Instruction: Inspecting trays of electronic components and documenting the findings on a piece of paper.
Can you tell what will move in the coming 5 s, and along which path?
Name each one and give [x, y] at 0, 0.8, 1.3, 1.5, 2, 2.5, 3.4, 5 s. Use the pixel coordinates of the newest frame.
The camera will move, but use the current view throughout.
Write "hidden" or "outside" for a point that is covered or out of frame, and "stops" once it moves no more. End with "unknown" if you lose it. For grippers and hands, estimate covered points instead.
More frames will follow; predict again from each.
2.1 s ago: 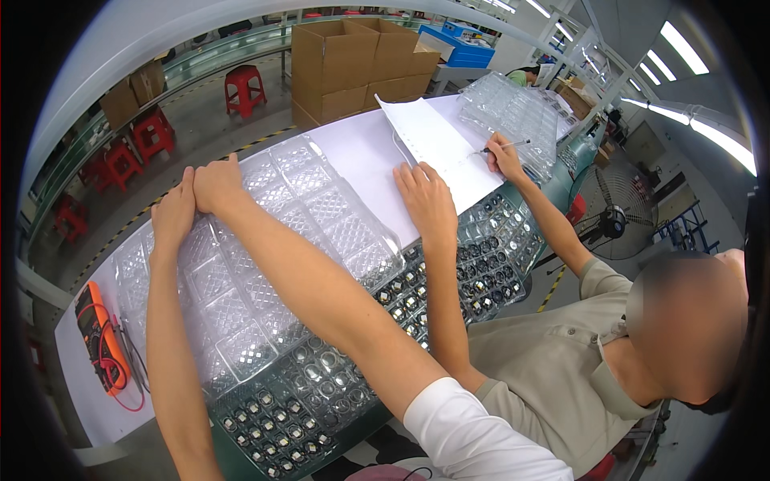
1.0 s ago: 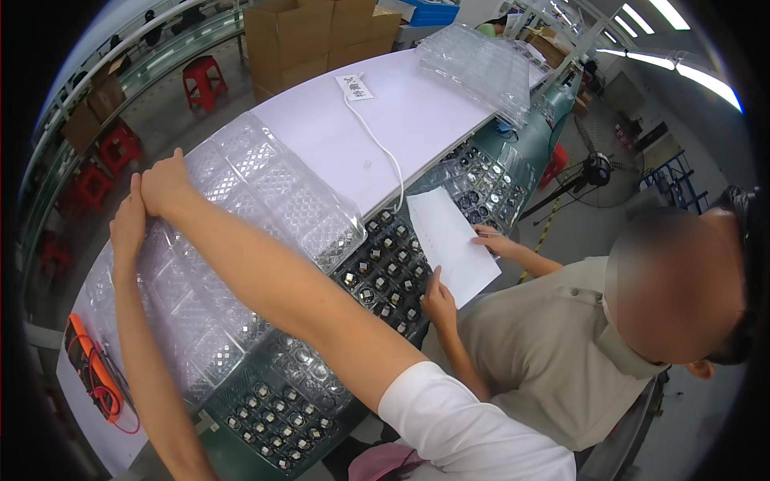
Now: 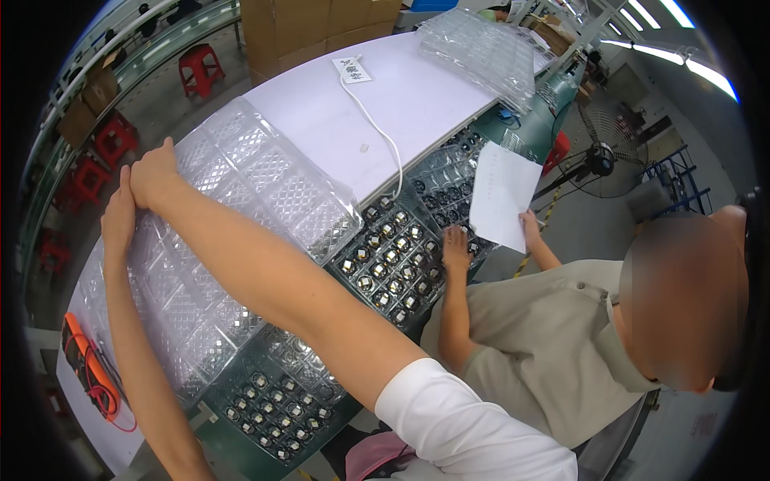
white sheet of paper: [504, 196] [518, 175] [486, 193] [470, 223] [517, 125] [400, 100] [394, 97] [394, 96]
pen with black grip: hidden hidden hidden [520, 220] [493, 157] [461, 99] hidden [473, 82]

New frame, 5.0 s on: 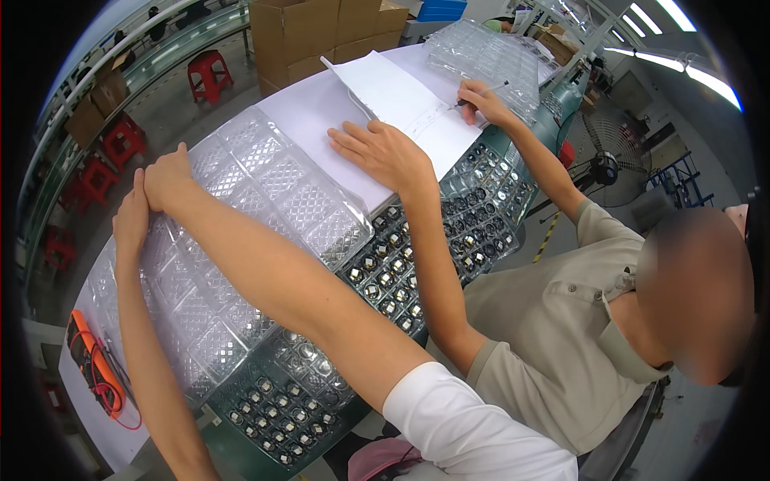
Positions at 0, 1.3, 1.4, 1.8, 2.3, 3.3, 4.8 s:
pen with black grip: [479, 95] [450, 117] [448, 118] [451, 113] stops

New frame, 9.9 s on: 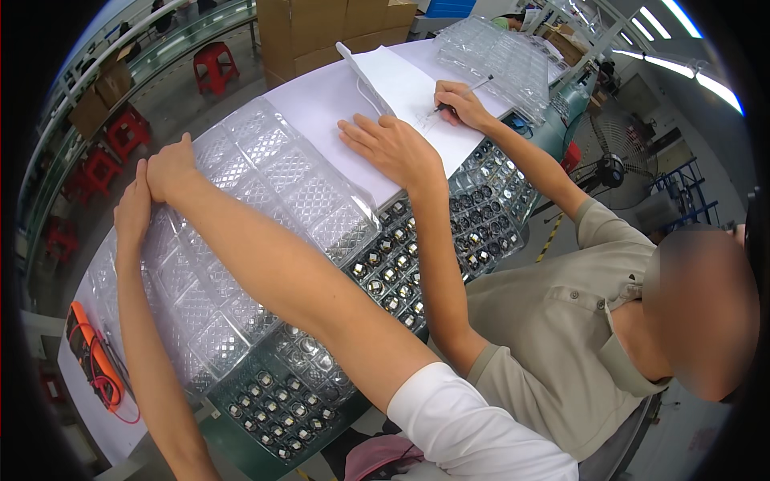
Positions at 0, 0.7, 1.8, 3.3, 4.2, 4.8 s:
pen with black grip: [461, 96] [461, 97] [464, 96] [480, 97] [474, 97] [473, 97]

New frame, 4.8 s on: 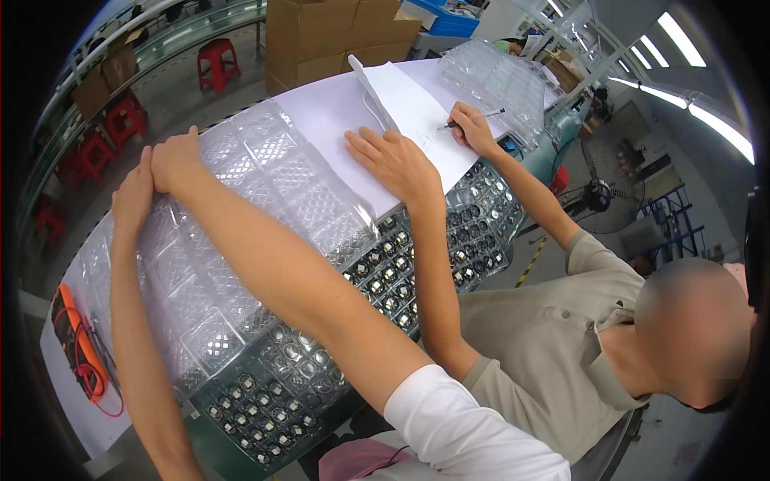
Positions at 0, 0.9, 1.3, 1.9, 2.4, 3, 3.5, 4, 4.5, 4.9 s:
pen with black grip: [473, 119] [474, 122] [475, 121] [486, 116] [585, 131] [474, 118] stops

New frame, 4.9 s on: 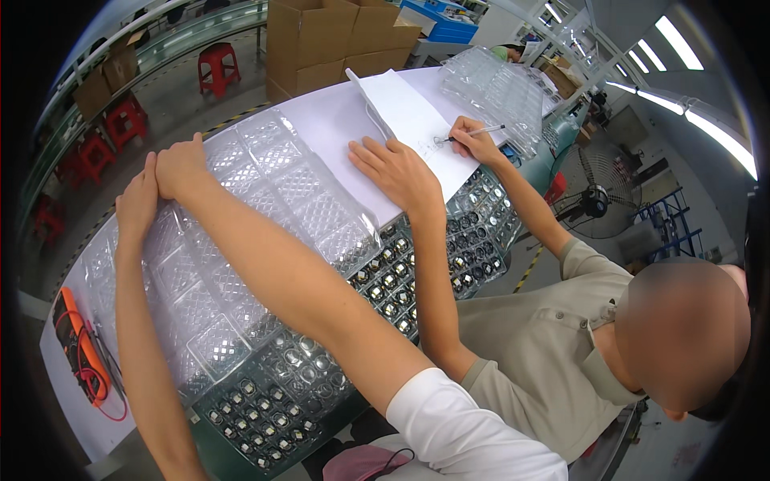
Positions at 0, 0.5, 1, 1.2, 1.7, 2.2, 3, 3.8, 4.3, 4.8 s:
pen with black grip: [474, 133] [476, 130] [474, 133] [474, 133] [478, 128] [482, 124] [481, 140] [521, 142] [481, 142] [482, 138]

